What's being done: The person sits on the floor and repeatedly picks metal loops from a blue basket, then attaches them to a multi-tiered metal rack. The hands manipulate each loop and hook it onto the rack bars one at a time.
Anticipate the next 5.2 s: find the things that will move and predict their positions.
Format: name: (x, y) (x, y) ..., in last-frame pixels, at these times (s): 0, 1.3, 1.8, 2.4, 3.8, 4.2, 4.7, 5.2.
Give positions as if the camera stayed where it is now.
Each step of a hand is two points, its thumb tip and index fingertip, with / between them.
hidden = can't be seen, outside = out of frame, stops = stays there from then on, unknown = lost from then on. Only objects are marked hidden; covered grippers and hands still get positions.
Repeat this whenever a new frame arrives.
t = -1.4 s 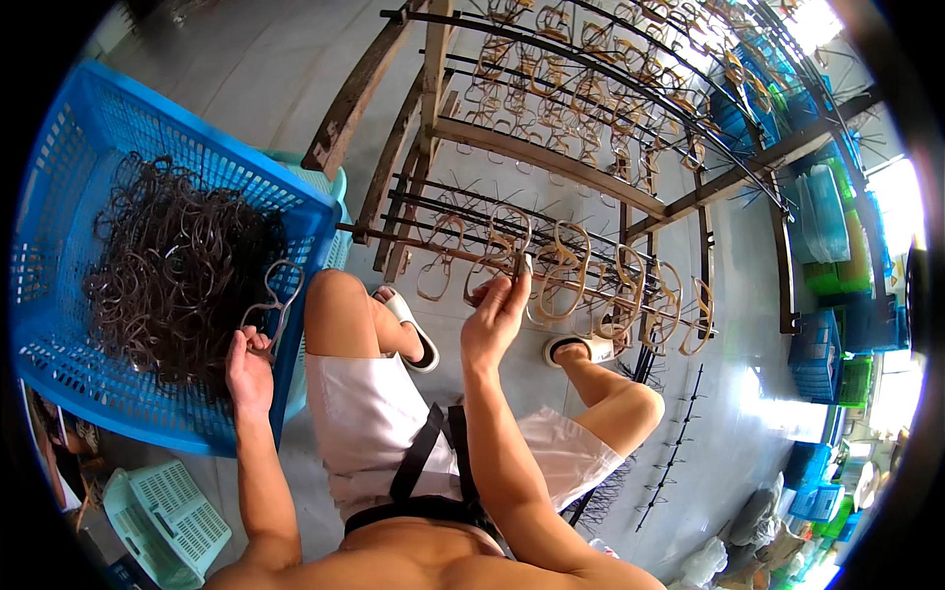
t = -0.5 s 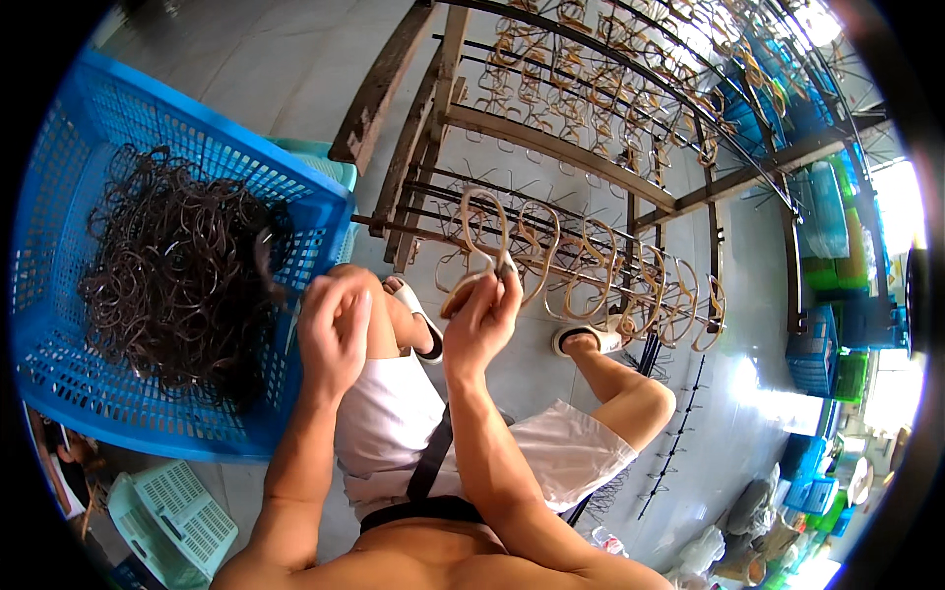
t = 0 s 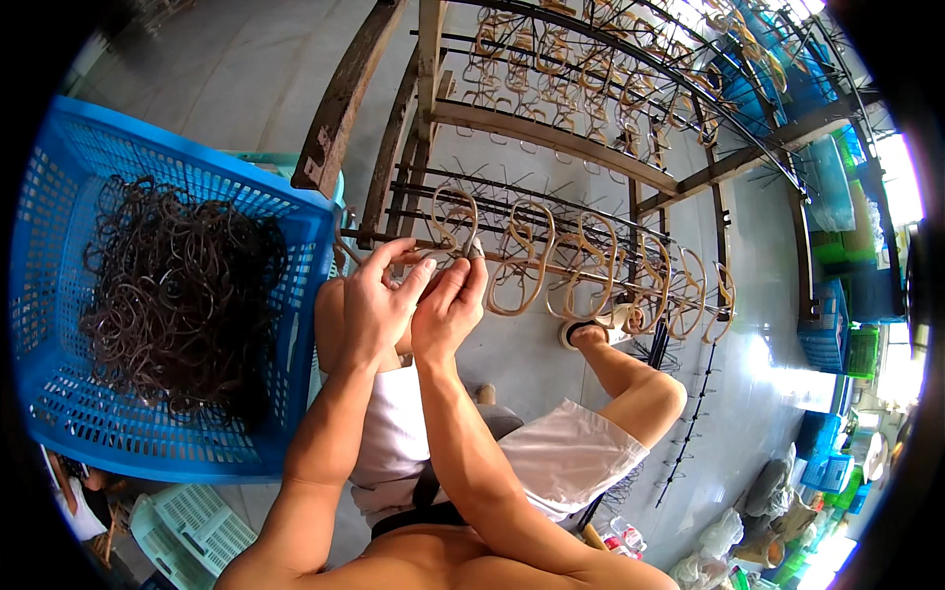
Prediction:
brown eyeglass frame: (452, 239) (423, 232) (429, 235) (426, 240) (440, 251) stops
left hand: (429, 262)/(412, 245) (394, 245)/(402, 248) (387, 222)/(401, 230) (411, 199)/(408, 216) (427, 215)/(430, 233) (406, 219)/(406, 234) (266, 261)/(265, 247) (266, 334)/(257, 318)
right hand: (460, 262)/(465, 252) (419, 258)/(433, 237) (430, 258)/(445, 235) (426, 260)/(444, 234) (504, 252)/(533, 238) (515, 256)/(535, 243) (519, 334)/(548, 301) (710, 322)/(727, 299)

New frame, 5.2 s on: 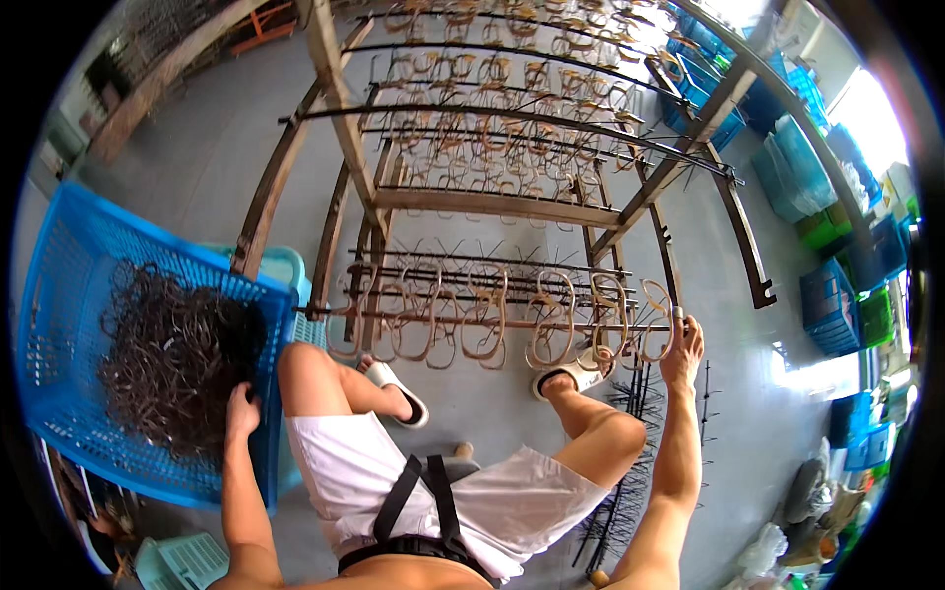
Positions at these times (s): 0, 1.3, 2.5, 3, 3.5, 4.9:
brown eyeglass frame: (353, 311) (364, 198) hidden hidden hidden (380, 192)
brown eyeglass frame: (418, 313) (410, 207) hidden hidden hidden (443, 197)
metal rod with wire hooks: (495, 323) (506, 213) (521, 204) stops
metal rod with wire hooks: (517, 115) (517, 115) (492, 313) (501, 301) (508, 311) (508, 311)
left hand: (251, 398)/(243, 385) (304, 191)/(302, 182) (323, 303)/(336, 303) (357, 295)/(368, 297) (250, 389)/(237, 362) (418, 408)/(416, 395)
right hand: (670, 343)/(682, 315) (649, 231)/(651, 225) (655, 311)/(649, 309) (676, 335)/(668, 334) (418, 418)/(424, 389) (705, 355)/(699, 347)

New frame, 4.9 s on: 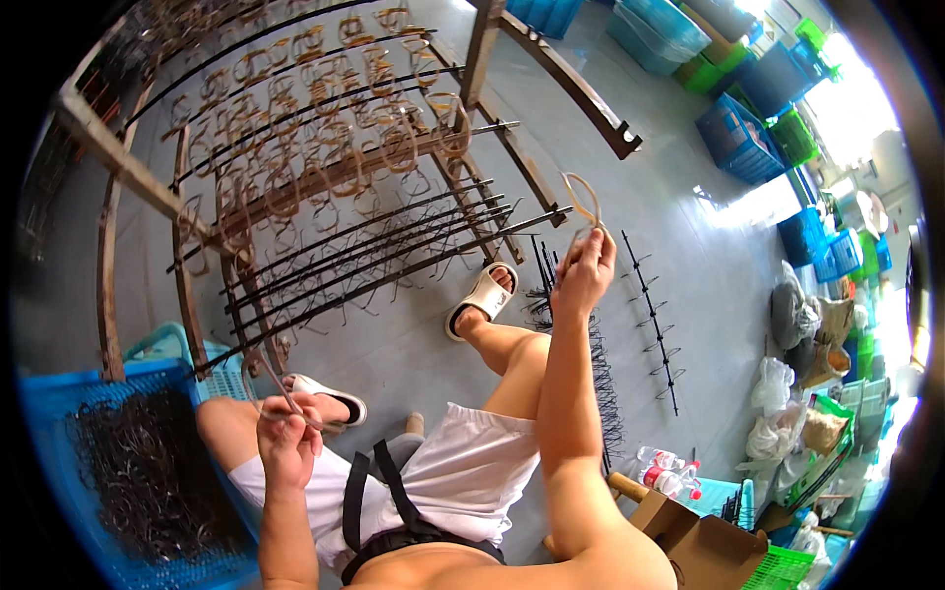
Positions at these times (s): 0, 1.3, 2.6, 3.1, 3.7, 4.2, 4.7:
brown eyeglass frame: (586, 221) (497, 215) (495, 217) (484, 221) (495, 217) (491, 219) (502, 217)
brown eyeglass frame: (281, 391) (221, 386) stops
left hand: (290, 423)/(289, 409) (213, 373)/(217, 367) (213, 371)/(216, 364) (214, 370)/(217, 362) (214, 371)/(216, 367) stops
right hand: (588, 231)/(577, 227) (525, 230)/(516, 219) (517, 228)/(514, 218) (505, 235)/(501, 220) (516, 229)/(514, 218) (513, 230)/(509, 218) (527, 222)/(523, 211)

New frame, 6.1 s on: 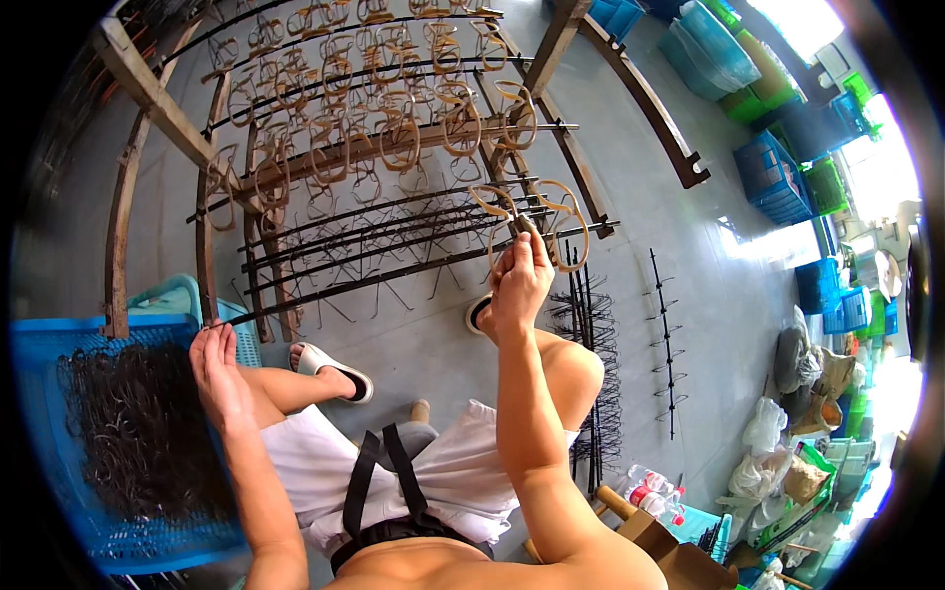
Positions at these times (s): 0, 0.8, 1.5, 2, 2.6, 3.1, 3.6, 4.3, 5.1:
metal rod with wire hooks: (413, 268) (389, 276) stops
brown eyeglass frame: hidden hidden (231, 400) (433, 245) (459, 252) (449, 245) (427, 257) (435, 249) (438, 252)
brown eyeglass frame: hidden hidden hidden hidden (187, 436) (188, 438) (183, 427) (230, 398) (260, 390)
brown eyeglass frame: hidden hidden hidden hidden hidden hidden hidden (264, 426) (299, 411)
left hand: (206, 336)/(204, 328) (184, 421)/(181, 418) (232, 454)/(229, 443) (160, 417)/(158, 417) (157, 424)/(164, 419) (161, 423)/(168, 415) (157, 421)/(172, 420) (227, 429)/(233, 411) (271, 416)/(272, 404)
right hand: (521, 239)/(514, 228) (525, 246)/(524, 226) (265, 414)/(260, 387) (457, 265)/(456, 252) (484, 258)/(480, 248) (476, 259)/(464, 257) (449, 271)/(447, 256) (450, 265)/(455, 248) (453, 272)/(461, 254)

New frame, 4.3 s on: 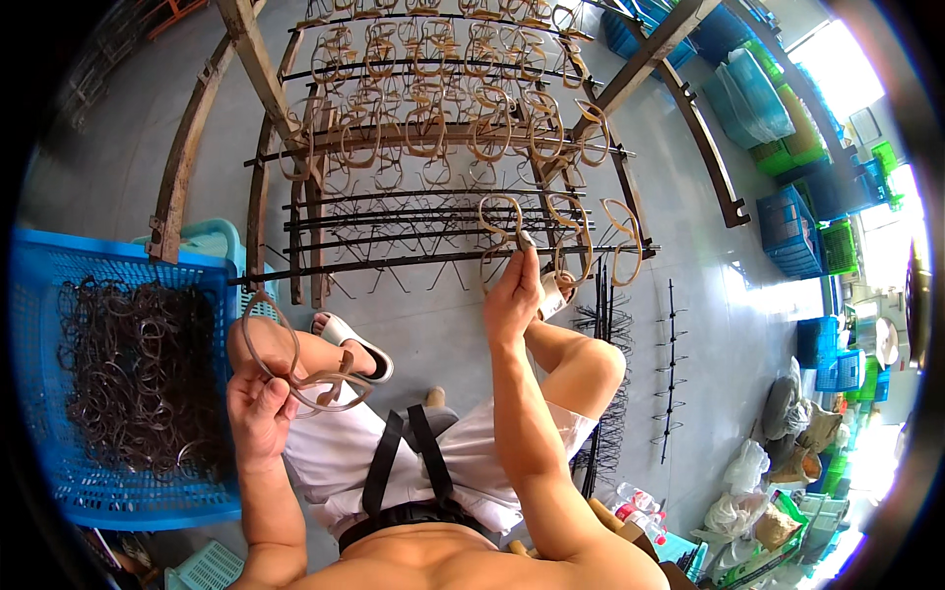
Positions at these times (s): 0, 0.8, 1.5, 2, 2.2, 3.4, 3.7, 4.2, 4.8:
brown eyeglass frame: (288, 351) (330, 345) (371, 378) (456, 248) (449, 245) (429, 249) (436, 246) stops
brown eyeglass frame: (317, 386) (362, 375) (339, 355) (289, 378) (255, 379) (314, 334) (316, 332) (335, 387) (374, 252)
left hand: (276, 384)/(280, 366) (331, 375)/(330, 363) (374, 394)/(374, 387) (262, 378)/(255, 353) (226, 383)/(218, 364) (263, 356)/(272, 348) (265, 352)/(274, 345) (301, 370)/(313, 359) (217, 373)/(213, 375)
right hand: (517, 257)/(522, 243) (522, 264)/(530, 249) (400, 409)/(379, 372) (470, 266)/(475, 252) (465, 265)/(469, 252) (443, 264)/(447, 242) (449, 262)/(457, 242) (383, 379)/(380, 353) (398, 274)/(398, 257)

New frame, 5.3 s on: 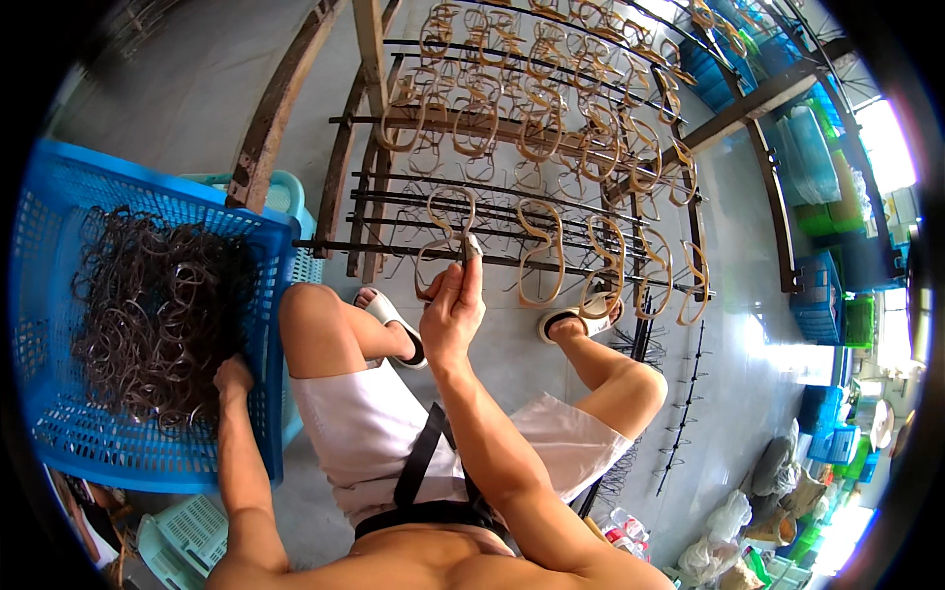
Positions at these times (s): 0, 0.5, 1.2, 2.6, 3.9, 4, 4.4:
brown eyeglass frame: (447, 242) (455, 247) (463, 256) stops
brown eyeglass frame: hidden hidden (196, 373) (398, 237) (391, 240) (396, 239) (415, 255)
brown eyeglass frame: hidden hidden hidden hidden (233, 325) (237, 322) (341, 380)
left hand: (239, 371)/(239, 363) (229, 346)/(225, 340) (186, 371)/(192, 368) (263, 355)/(260, 348) (222, 345)/(228, 332) (219, 348)/(229, 336) (286, 383)/(299, 381)
right hand: (454, 267)/(466, 245) (464, 265)/(476, 244) (274, 391)/(257, 346) (394, 273)/(413, 252) (386, 272)/(407, 246) (390, 276)/(411, 250) (403, 333)/(404, 343)

